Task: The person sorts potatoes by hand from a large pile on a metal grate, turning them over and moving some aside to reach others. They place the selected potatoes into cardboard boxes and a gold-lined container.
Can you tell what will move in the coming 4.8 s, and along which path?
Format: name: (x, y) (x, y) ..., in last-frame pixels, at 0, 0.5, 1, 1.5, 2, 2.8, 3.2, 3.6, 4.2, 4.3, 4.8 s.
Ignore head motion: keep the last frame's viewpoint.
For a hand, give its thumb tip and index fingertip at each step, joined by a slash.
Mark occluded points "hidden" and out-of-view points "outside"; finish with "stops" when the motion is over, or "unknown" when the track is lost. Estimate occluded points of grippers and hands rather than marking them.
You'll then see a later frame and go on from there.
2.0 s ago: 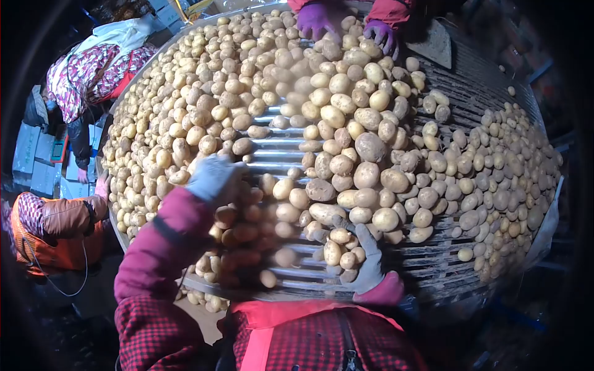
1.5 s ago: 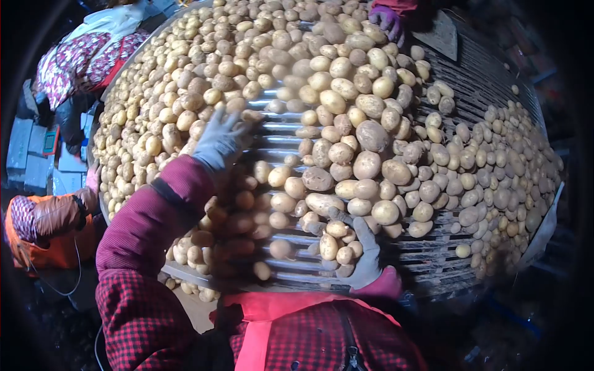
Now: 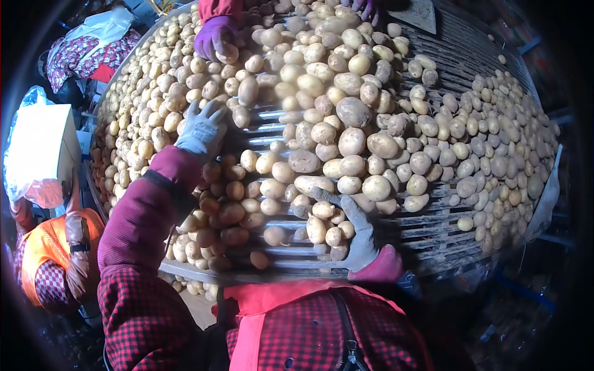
bunch of small potatoes: (329, 227) (332, 231) (322, 243) (341, 231) (337, 234) (336, 231) (340, 224) (343, 222) (342, 218) (341, 218) (279, 218)
small oval yellow potato: (259, 260) (259, 260) (259, 260) (259, 260) (259, 260) (259, 260) (290, 246) hidden hidden hidden hidden
left hand: (218, 137)/(220, 131) (311, 210)/(319, 188) (284, 142)/(291, 133) (210, 158)/(219, 149) (291, 148)/(293, 138) (185, 195)/(202, 185) (293, 253)/(291, 244) (247, 201)/(245, 193) (286, 238)/(286, 232) (284, 234)/(285, 227) (206, 224)/(193, 205)
right hand: (346, 198)/(316, 198) (347, 194)/(312, 201) (340, 198)/(306, 206) (360, 197)/(320, 204) (363, 200)/(323, 206) (356, 195)/(318, 208) (361, 193)/(326, 193) (361, 195)/(340, 208) (364, 190)/(333, 188) (361, 191)/(333, 189) (306, 200)/(271, 190)

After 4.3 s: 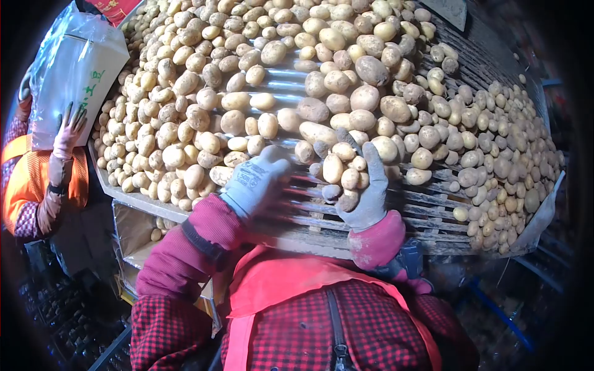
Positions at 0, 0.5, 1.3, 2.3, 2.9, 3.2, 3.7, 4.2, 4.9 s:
bunch of small potatoes: (344, 170) (286, 144) (144, 276) hidden hidden hidden hidden hidden hidden
large brown potato: (371, 70) (371, 70) (371, 70) (371, 70) (371, 70) (371, 70) (314, 76) hidden hidden
left hand: (280, 180)/(282, 173) (204, 135)/(193, 116) (142, 276)/(137, 273) (136, 267)/(129, 265) (162, 187)/(144, 178) (162, 188)/(149, 178) (161, 187)/(154, 178) stops
right hand: (370, 145)/(341, 139) (322, 125)/(283, 111) (146, 275)/(132, 260) (141, 261)/(146, 250) (372, 124)/(377, 92) (429, 64)/(438, 55) (337, 31)/(347, 16) (172, 118)/(177, 85) (389, 189)/(412, 156)

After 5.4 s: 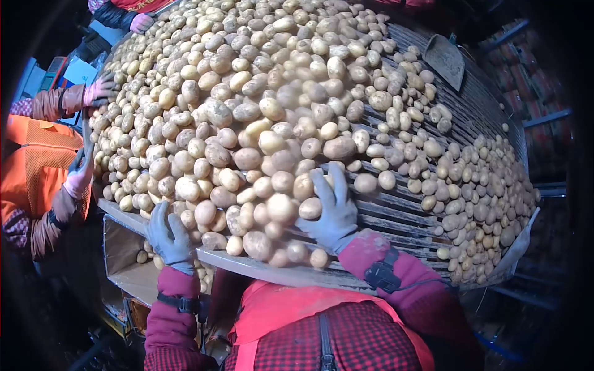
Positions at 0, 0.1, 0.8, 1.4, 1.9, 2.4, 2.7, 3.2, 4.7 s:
large round pale potato: (258, 246) (258, 246) (258, 246) (258, 246) (258, 246) (212, 239) (213, 233) (213, 233) hidden
left hand: (173, 216)/(165, 203) (173, 216)/(165, 203) (174, 219)/(164, 202) (173, 218)/(163, 204) (175, 218)/(164, 204) (172, 217)/(165, 205) (172, 218)/(165, 205) (173, 217)/(166, 205) (162, 341)/(157, 338)
right hand: (297, 220)/(315, 174) (283, 210)/(299, 162) (211, 95)/(221, 54) (205, 99)/(211, 63) (296, 269)/(288, 230) (213, 212)/(211, 178) (284, 215)/(280, 188) (340, 157)/(345, 128) (201, 289)/(201, 281)

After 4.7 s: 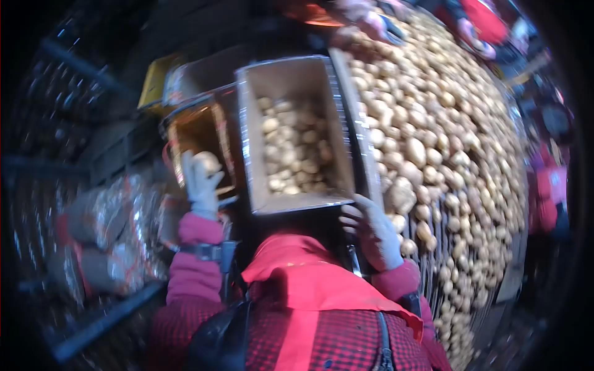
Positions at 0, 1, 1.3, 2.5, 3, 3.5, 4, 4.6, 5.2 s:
left hand: (206, 164)/(198, 154) (405, 216)/(426, 182) (410, 199)/(418, 171) (293, 117)/(281, 96) (484, 228)/(500, 226) (482, 242)/(488, 241) (495, 220)/(499, 219) (475, 236)/(484, 240) (485, 243)/(491, 246)
right hand: (370, 207)/(355, 198) (438, 299)/(431, 283) (428, 295)/(422, 280) (434, 241)/(424, 228) (454, 274)/(448, 260) (453, 270)/(447, 255) (464, 287)/(459, 270) stops

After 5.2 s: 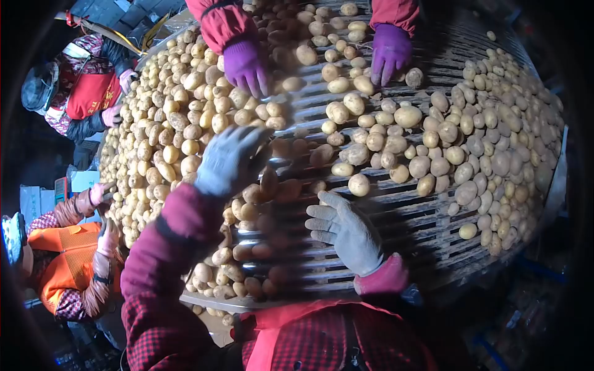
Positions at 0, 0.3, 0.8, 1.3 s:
left hand: (267, 152)/(273, 131) (292, 115)/(288, 110) (303, 110)/(304, 98) (315, 145)/(315, 135)
right hand: (342, 200)/(320, 196) (349, 199)/(325, 191) (351, 196)/(323, 195) (361, 195)/(328, 188)

